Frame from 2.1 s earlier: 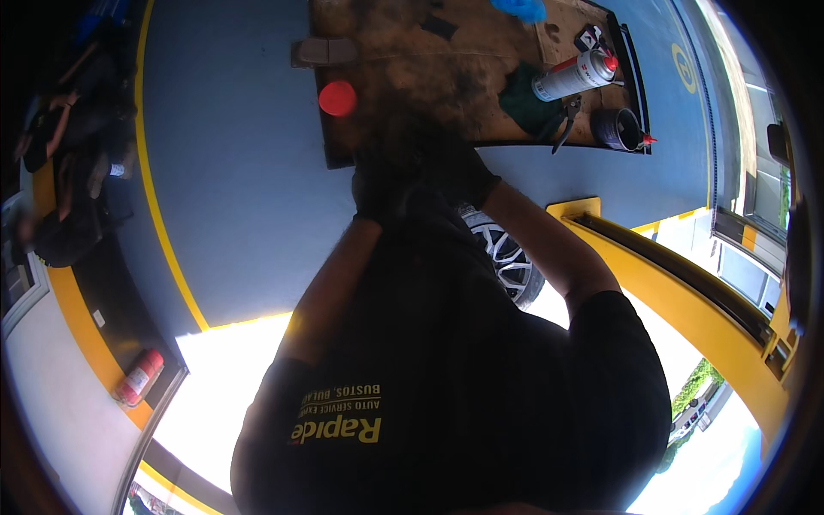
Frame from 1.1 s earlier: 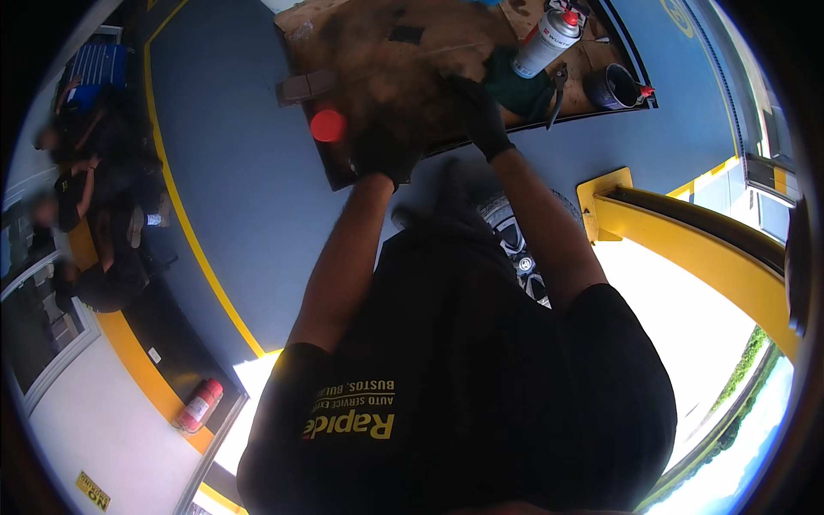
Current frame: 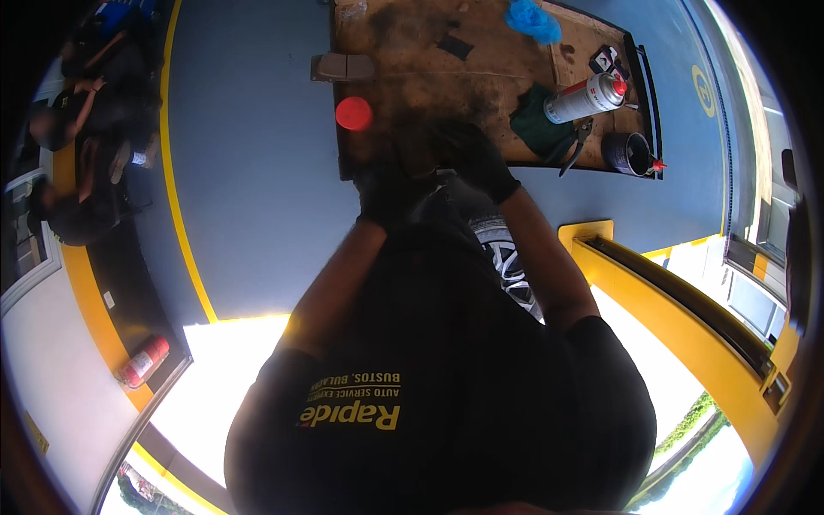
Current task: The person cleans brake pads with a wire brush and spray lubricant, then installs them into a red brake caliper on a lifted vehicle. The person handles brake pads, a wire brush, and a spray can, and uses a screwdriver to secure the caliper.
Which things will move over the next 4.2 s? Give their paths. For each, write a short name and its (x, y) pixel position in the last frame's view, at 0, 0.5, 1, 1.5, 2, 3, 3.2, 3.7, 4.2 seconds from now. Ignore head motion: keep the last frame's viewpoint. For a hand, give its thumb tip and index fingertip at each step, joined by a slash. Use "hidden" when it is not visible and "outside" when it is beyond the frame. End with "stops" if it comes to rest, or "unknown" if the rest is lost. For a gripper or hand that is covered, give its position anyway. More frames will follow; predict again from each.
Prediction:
dark sandpaper piece: hidden hidden hidden hidden hidden (473, 107) (489, 104) (478, 114) hidden
left hand: (433, 173)/(399, 142) (431, 183)/(385, 153) (431, 185)/(392, 160) (430, 185)/(387, 157) (411, 179)/(384, 165) (428, 179)/(384, 154) (413, 168)/(378, 146) (401, 145)/(401, 128) (408, 129)/(400, 114)
right hand: (450, 152)/(433, 133) (416, 151)/(401, 137) (412, 157)/(396, 144) (406, 151)/(398, 138) (412, 164)/(407, 142) (462, 121)/(457, 98) (483, 132)/(479, 107) (451, 142)/(450, 123) (429, 169)/(423, 144)

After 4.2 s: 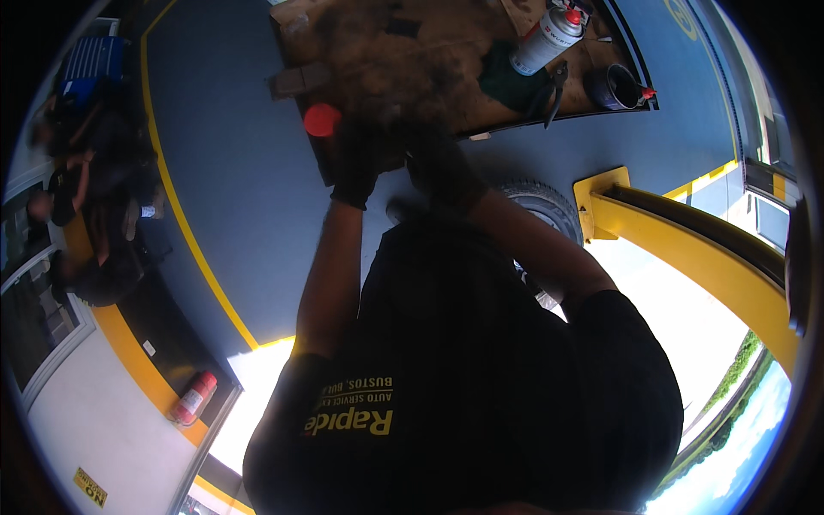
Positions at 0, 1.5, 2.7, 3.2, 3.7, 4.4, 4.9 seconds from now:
brown brake pad: (390, 144) (392, 114) (376, 72) (377, 64) (370, 66) (369, 50) (371, 49)
dark sandpaper piece: hidden (402, 55) (445, 33) (401, 8) (439, 1) (398, 2) (383, 12)
left hand: (380, 120)/(369, 108) (391, 111)/(379, 77) (380, 75)/(373, 42) (372, 72)/(366, 31) (368, 77)/(355, 36) (369, 64)/(359, 26) (369, 66)/(367, 29)
right hand: (408, 154)/(394, 131) (395, 75)/(398, 54) (439, 49)/(441, 36) (390, 23)/(392, 7) (434, 13)/outside (390, 15)/outside (386, 14)/(373, 4)

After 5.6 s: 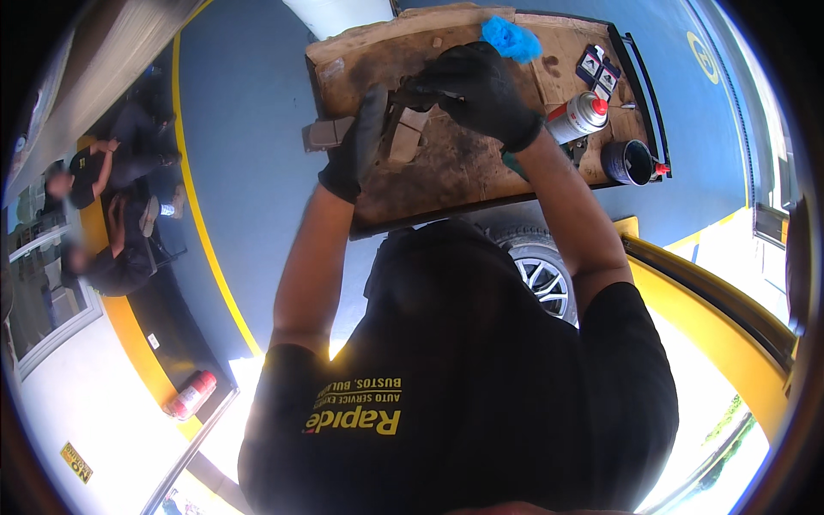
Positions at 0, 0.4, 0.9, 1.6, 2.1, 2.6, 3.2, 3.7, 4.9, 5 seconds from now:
brown brake pad: (407, 131) (408, 137) (410, 133) (419, 138) (422, 146) (419, 155) (427, 142) (438, 118) (387, 83) (387, 81)
dark sandpaper piece: (422, 95) (423, 110) (424, 102) (433, 107) (434, 121) (427, 142) (435, 125) (478, 79) (474, 107) (469, 111)
left hand: (371, 87)/(405, 85) (368, 79)/(403, 73) (387, 77)/(427, 74) (400, 77)/(437, 76) (400, 77)/(440, 85) (402, 87)/(440, 96) (400, 69)/(443, 78) (407, 69)/(443, 74) (338, 68)/(377, 48) (336, 70)/(377, 50)
right hand: (433, 93)/(420, 84) (431, 112)/(412, 109) (435, 104)/(421, 94) (439, 117)/(420, 108) (431, 125)/(419, 113) (430, 139)/(413, 130) (438, 129)/(420, 119) (479, 81)/(468, 70) (483, 117)/(472, 98) (478, 126)/(470, 108)

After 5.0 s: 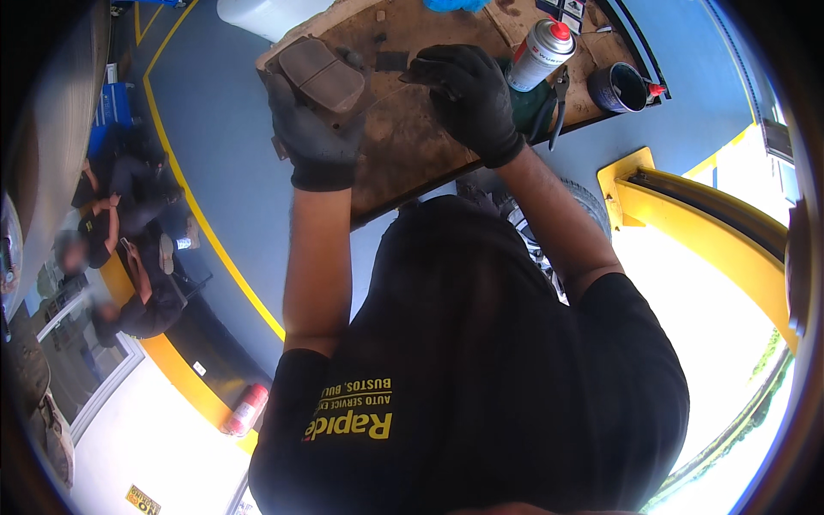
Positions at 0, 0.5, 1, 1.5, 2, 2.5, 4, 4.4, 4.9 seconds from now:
brown brake pad: (319, 76) (327, 83) (329, 91) (325, 98) (345, 129) (313, 125) (348, 127) (277, 160) (292, 91)
dark sandpaper piece: (416, 77) (418, 77) (385, 118) (407, 115) (355, 100) (442, 71) (410, 142) (443, 112) (456, 128)
left hand: (265, 84)/(300, 49) (273, 86)/(309, 53) (338, 97)/(316, 74) (278, 103)/(306, 65) (309, 126)/(322, 88) (258, 125)/(302, 79) (317, 123)/(323, 106) (272, 160)/(278, 135) (291, 84)/(297, 72)
right hand: (431, 90)/(414, 74) (424, 86)/(414, 72) (369, 132)/(375, 114) (400, 131)/(404, 117) (357, 108)/(344, 93) (431, 90)/(430, 75) (404, 154)/(407, 147) (445, 131)/(439, 104) (494, 98)/(522, 62)

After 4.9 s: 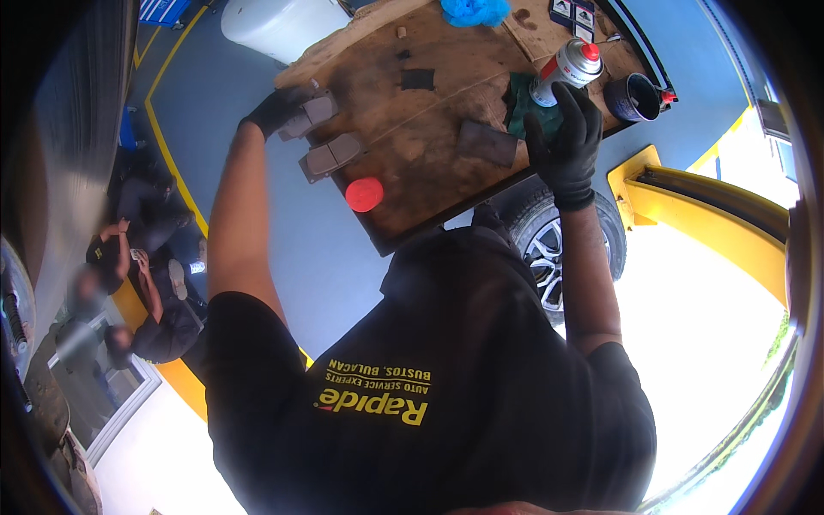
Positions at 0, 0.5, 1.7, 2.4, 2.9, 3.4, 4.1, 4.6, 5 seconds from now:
brown brake pad: (309, 113) (305, 115) (305, 115) (315, 110) (323, 121) (331, 145) (311, 119) stops
spray can with red nozzle: (565, 72) (557, 67) (310, 158) (358, 158) (369, 166) (371, 177) (398, 195) (377, 207) (364, 199)
left hand: (308, 107)/(313, 94) (311, 153)/(297, 140) (342, 197)/(345, 188) (295, 109)/(302, 114) (327, 122)/(324, 112) (333, 152)/(331, 148) (300, 118)/(306, 124) (322, 156)/(331, 153) (333, 143)/(336, 142)
right hand: (526, 116)/(555, 82) (537, 68)/(577, 31) (313, 156)/(284, 121) (354, 169)/(341, 128) (369, 170)/(351, 128) (378, 185)/(354, 145) (394, 195)/(386, 155) (376, 211)/(360, 176) (367, 200)/(342, 163)

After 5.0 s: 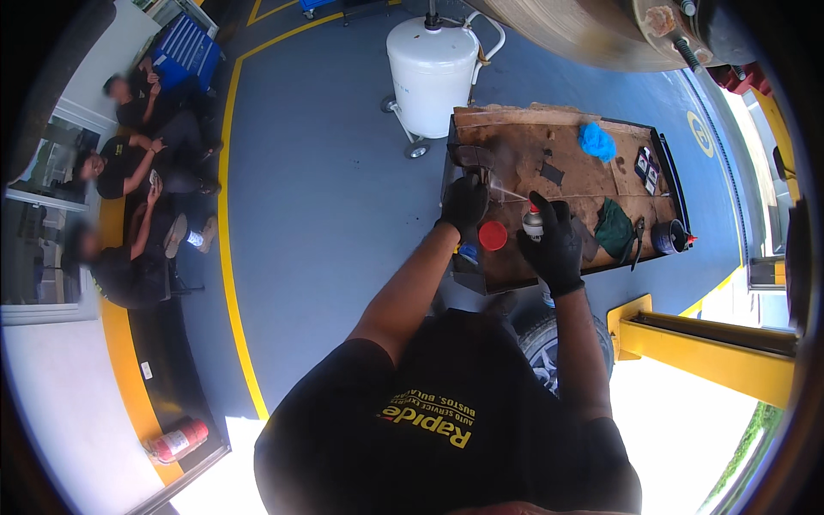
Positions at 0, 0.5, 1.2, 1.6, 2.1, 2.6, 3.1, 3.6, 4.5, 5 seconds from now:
brown brake pad: (482, 180) (489, 181) (506, 193) (509, 213) (521, 224) (483, 188) stops
spray can with red nozzle: (536, 228) (547, 220) (547, 237) (546, 251) (544, 255) (551, 254) (581, 276) (605, 261) hidden hidden
left hand: (481, 184)/(478, 186) (487, 187)/(485, 187) (481, 187)/(474, 192) (483, 213)/(491, 204) (486, 220)/(493, 214) (454, 191)/(454, 194) (478, 253)/(461, 224) (473, 242)/(456, 243) (455, 251)/(437, 248) (379, 352)/(376, 361)
right hand: (524, 233)/(533, 195) (533, 227)/(543, 190) (535, 242)/(550, 210) (537, 257)/(548, 223) (538, 261)/(547, 227) (539, 258)/(557, 226) (572, 273)/(599, 245) (600, 247)/(630, 215) unknown

